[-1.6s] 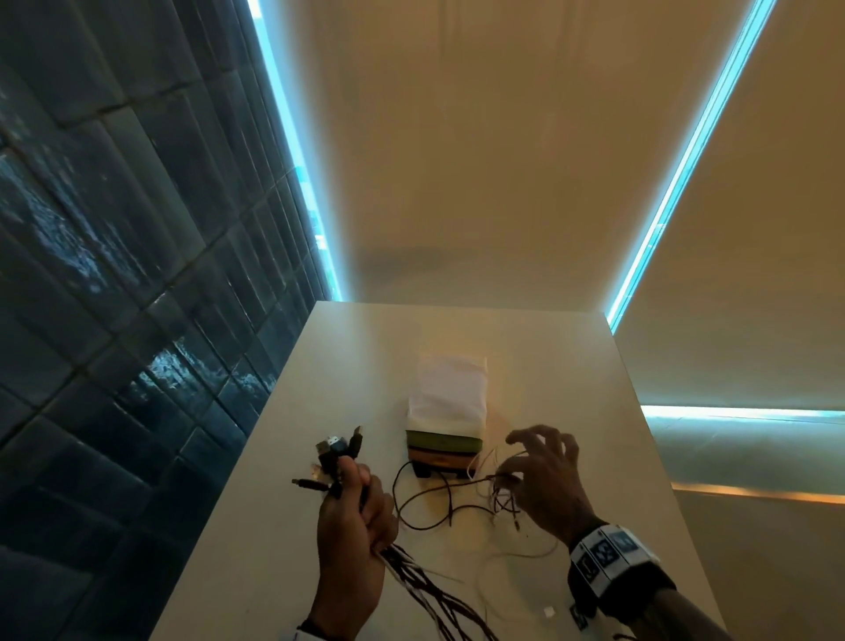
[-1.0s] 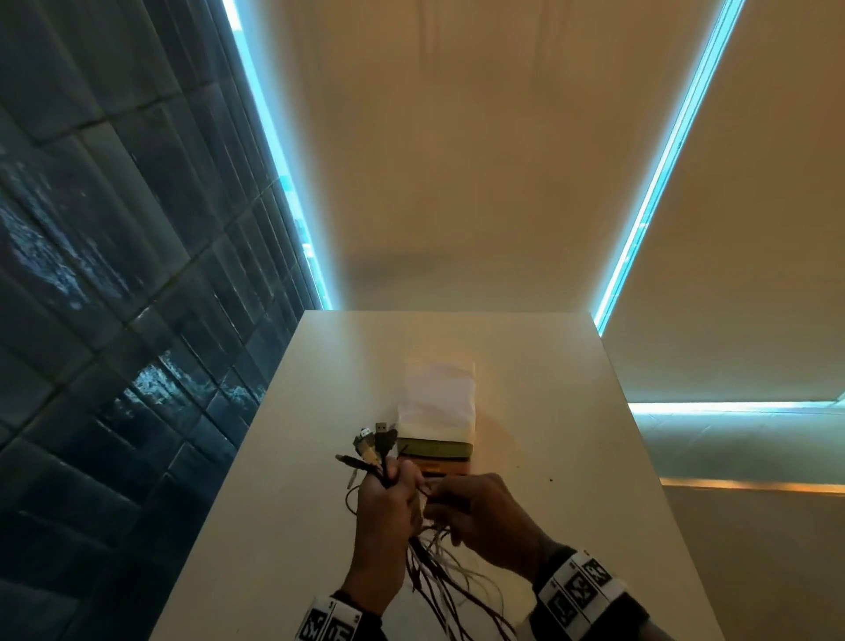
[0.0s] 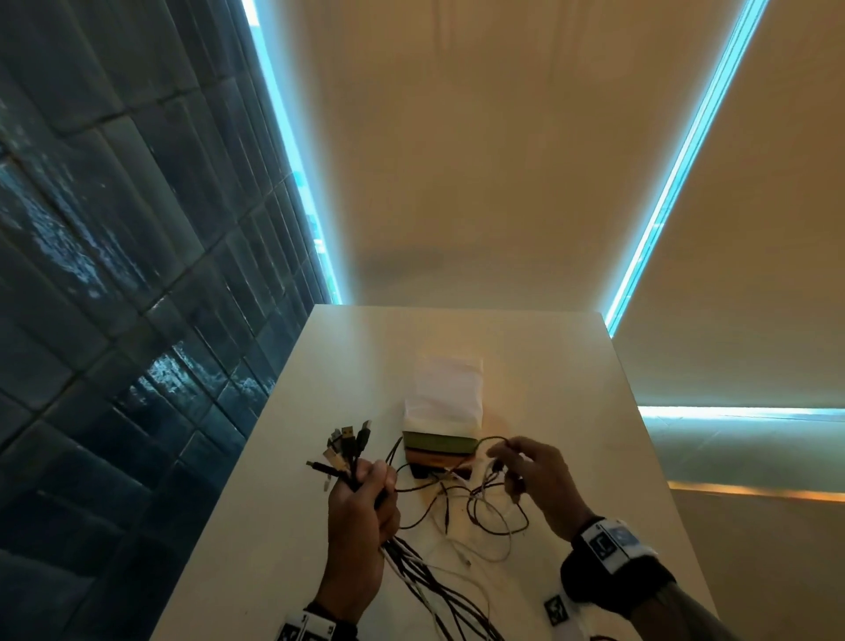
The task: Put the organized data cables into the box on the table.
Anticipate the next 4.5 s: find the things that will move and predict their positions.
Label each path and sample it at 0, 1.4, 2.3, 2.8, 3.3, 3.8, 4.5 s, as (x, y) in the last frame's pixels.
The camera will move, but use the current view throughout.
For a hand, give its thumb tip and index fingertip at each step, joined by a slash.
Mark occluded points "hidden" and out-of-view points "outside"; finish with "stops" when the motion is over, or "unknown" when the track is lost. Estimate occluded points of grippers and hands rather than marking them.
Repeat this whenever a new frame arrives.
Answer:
bundle of data cables: (393, 549) (432, 549) (403, 543) (382, 577) (354, 595) (361, 593) (407, 550)
thin black cable: (475, 496) (482, 551) stops
thin white cable: (481, 522) (516, 514) (516, 514) (516, 514) (516, 514) (503, 494) (493, 492)
left hand: (382, 468)/(368, 480) (444, 459)/(424, 472) (379, 434)/(349, 459) (353, 470)/(331, 502) (363, 485)/(338, 509) (363, 489)/(338, 519) (410, 465)/(407, 470)
right hand: (498, 447)/(492, 459) (504, 551)/(494, 494) unknown

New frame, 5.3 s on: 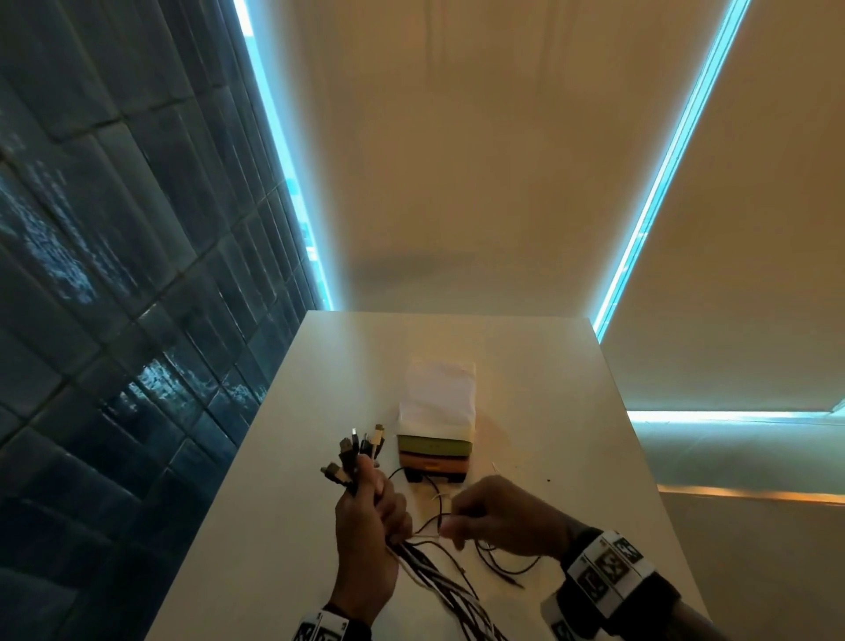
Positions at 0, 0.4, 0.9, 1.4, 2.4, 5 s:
bundle of data cables: (405, 554) (379, 566) (414, 552) (427, 546) (395, 557) (437, 539)
thin black cable: (486, 551) (486, 551) (486, 551) (486, 551) (489, 515) (480, 507)
thin white cable: (442, 509) (478, 504) (435, 485) (417, 519) (441, 470) (498, 510)
left hand: (365, 457)/(381, 497) (334, 465)/(347, 501) (405, 453)/(420, 480) (417, 458)/(427, 474) (373, 467)/(365, 486) (440, 440)/(425, 458)
right hand: (439, 523)/(446, 537) (509, 486)/(511, 492) (457, 444)/(455, 452) (430, 477)/(430, 482) (517, 441)/(506, 451) (423, 570)/(444, 591)

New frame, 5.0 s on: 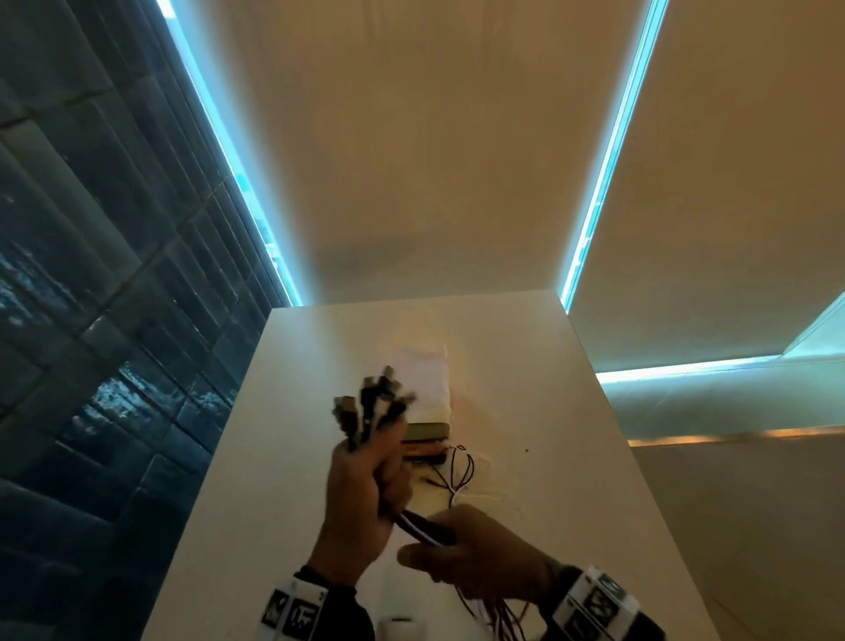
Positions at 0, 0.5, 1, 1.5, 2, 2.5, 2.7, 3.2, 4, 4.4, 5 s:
bundle of data cables: (413, 525) (386, 511) (441, 556) (415, 559) (368, 519) (389, 528) (376, 537) (383, 535) (423, 511) (433, 516) (422, 517)
thin white cable: (473, 482) (473, 482) (473, 482) (473, 482) (473, 482) (473, 482) (473, 482) (444, 472) (450, 468) (435, 444) (437, 445)
left hand: (406, 426)/(392, 446) (334, 419)/(307, 449) (446, 468)/(430, 485) (401, 458)/(397, 486) (303, 422)/(291, 459) (332, 434)/(316, 475) (349, 442)/(334, 480) (364, 445)/(348, 473) (413, 424)/(412, 452) (430, 431)/(432, 437) (387, 434)/(407, 455)

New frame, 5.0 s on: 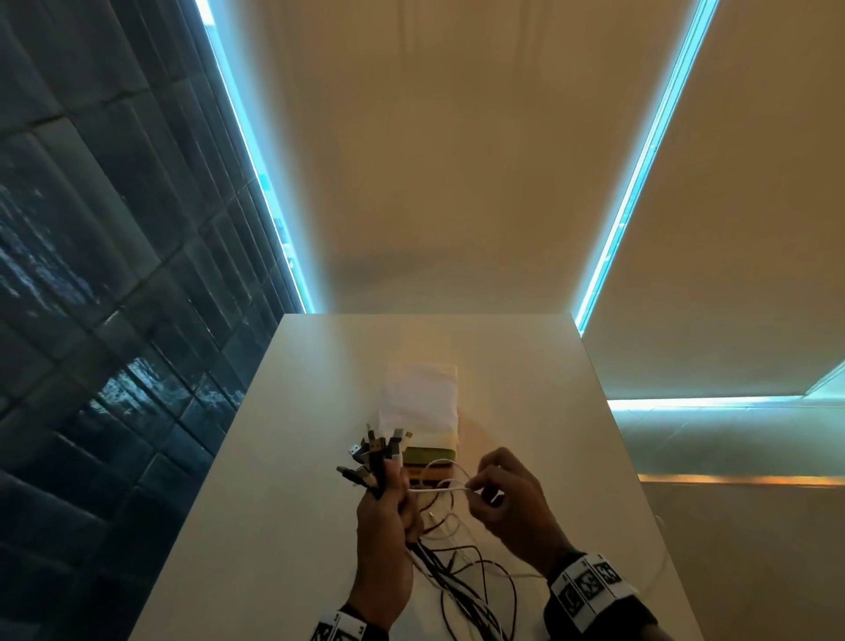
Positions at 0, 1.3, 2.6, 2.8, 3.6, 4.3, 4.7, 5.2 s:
bundle of data cables: (422, 555) (424, 567) (421, 580) (420, 584) (419, 585) (412, 578) (411, 583) (411, 590)
thin black cable: (475, 558) (464, 533) (466, 577) stops
thin white cable: (446, 488) (513, 500) (464, 498) (461, 497) (441, 501) (439, 551) (426, 571) (429, 579)
left hand: (392, 462)/(411, 486) (425, 470)/(427, 477) (421, 489)/(405, 511) (420, 496)/(404, 518) (418, 484)/(413, 511) (396, 474)/(421, 483) (394, 474)/(419, 485) (405, 483)/(425, 493)
right hand: (465, 494)/(470, 495) (496, 450)/(486, 454) (473, 498)/(484, 497) (468, 489)/(466, 485) (445, 524)/(440, 529) (445, 537)/(438, 514) (418, 567)/(420, 556) (439, 580)/(442, 560)

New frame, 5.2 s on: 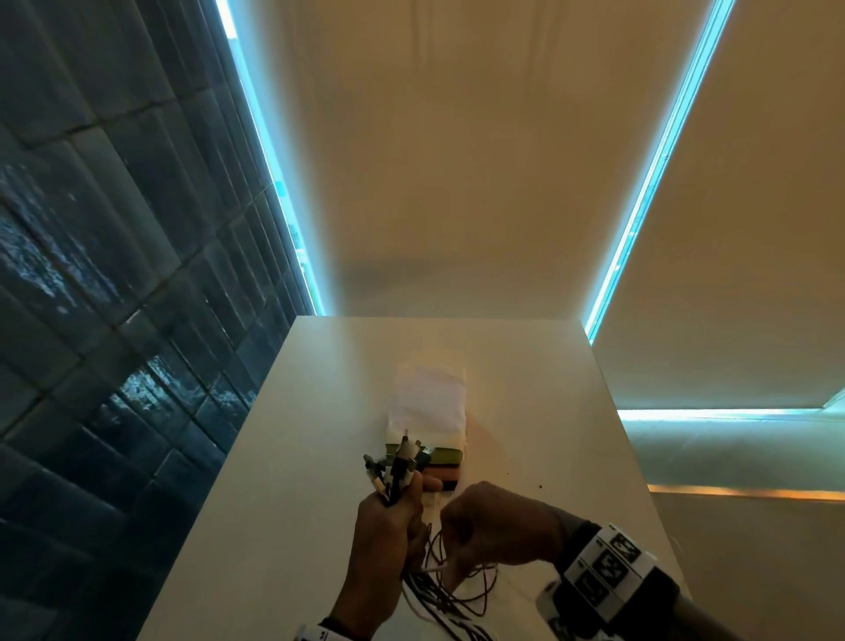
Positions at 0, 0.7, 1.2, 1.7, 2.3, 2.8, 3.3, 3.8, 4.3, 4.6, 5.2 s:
bundle of data cables: (417, 582) (375, 597) (381, 592) (439, 581) (403, 582) (402, 590) (421, 567) (411, 576) (399, 584) (395, 597) (409, 581)
thin black cable: (471, 582) (471, 582) (471, 582) (471, 582) (471, 582) (560, 546) (506, 526) (469, 541) stops
thin white cable: (436, 566) (494, 513) (512, 484) (514, 498) (465, 495) (455, 504) (484, 499) (446, 491) (449, 497) (448, 509) (505, 548)
left hand: (413, 478)/(433, 488) (361, 494)/(385, 500) (384, 500)/(402, 515) (469, 494)/(464, 503) (399, 494)/(404, 503) (386, 497)/(391, 507) (431, 476)/(428, 492) (417, 472)/(414, 489) (397, 493)/(396, 512) (396, 500)/(397, 515) (385, 478)/(408, 493)
right hand: (445, 572)/(448, 554) (539, 487)/(548, 487) (559, 446)/(578, 461) (473, 484)/(467, 496) (516, 494)/(523, 506) (557, 478)/(558, 487) (465, 436)/(458, 449) (433, 489)/(423, 496) (498, 474)/(498, 475) (505, 449)/(500, 452) unknown

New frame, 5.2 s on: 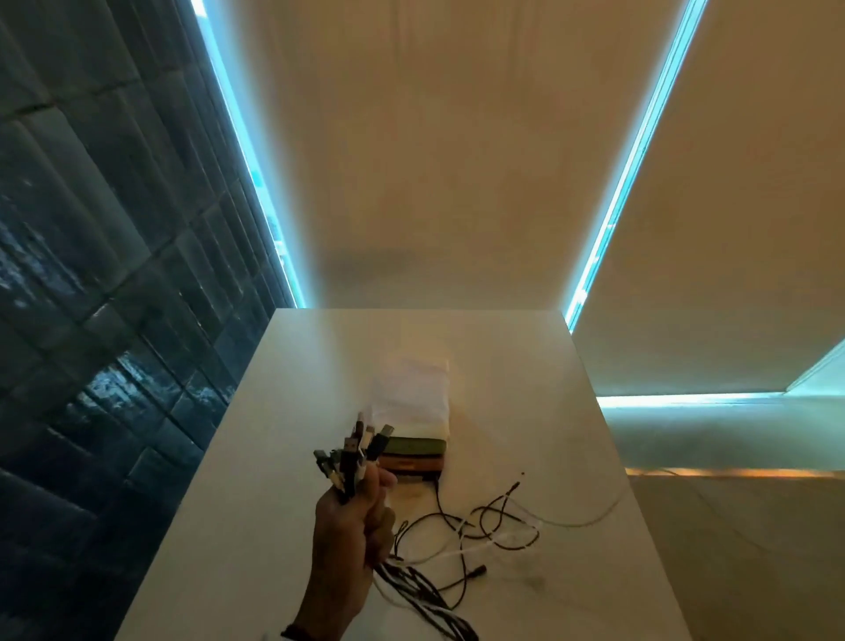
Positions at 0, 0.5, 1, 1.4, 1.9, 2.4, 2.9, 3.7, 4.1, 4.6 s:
bundle of data cables: (393, 572) (445, 574) (421, 566) (367, 524) (306, 539) (334, 582) (364, 575) (395, 538) (373, 538) (336, 549)
thin black cable: (475, 529) (475, 529) (475, 529) (475, 529) (475, 529) (475, 529) (450, 562) (402, 441) (416, 462) (372, 469)
thin white cable: (488, 535) (498, 540) (447, 590) (434, 555) (398, 582) (402, 589) hidden hidden (401, 501) (420, 503)
left hand: (368, 471)/(391, 484) (445, 467)/(456, 495) (390, 460)/(408, 477) (291, 405)/(324, 432) (219, 374)/(263, 387) (288, 441)/(319, 469) (368, 461)/(387, 476) (381, 443)/(399, 463) (341, 435)/(357, 465) (289, 444)/(311, 476)

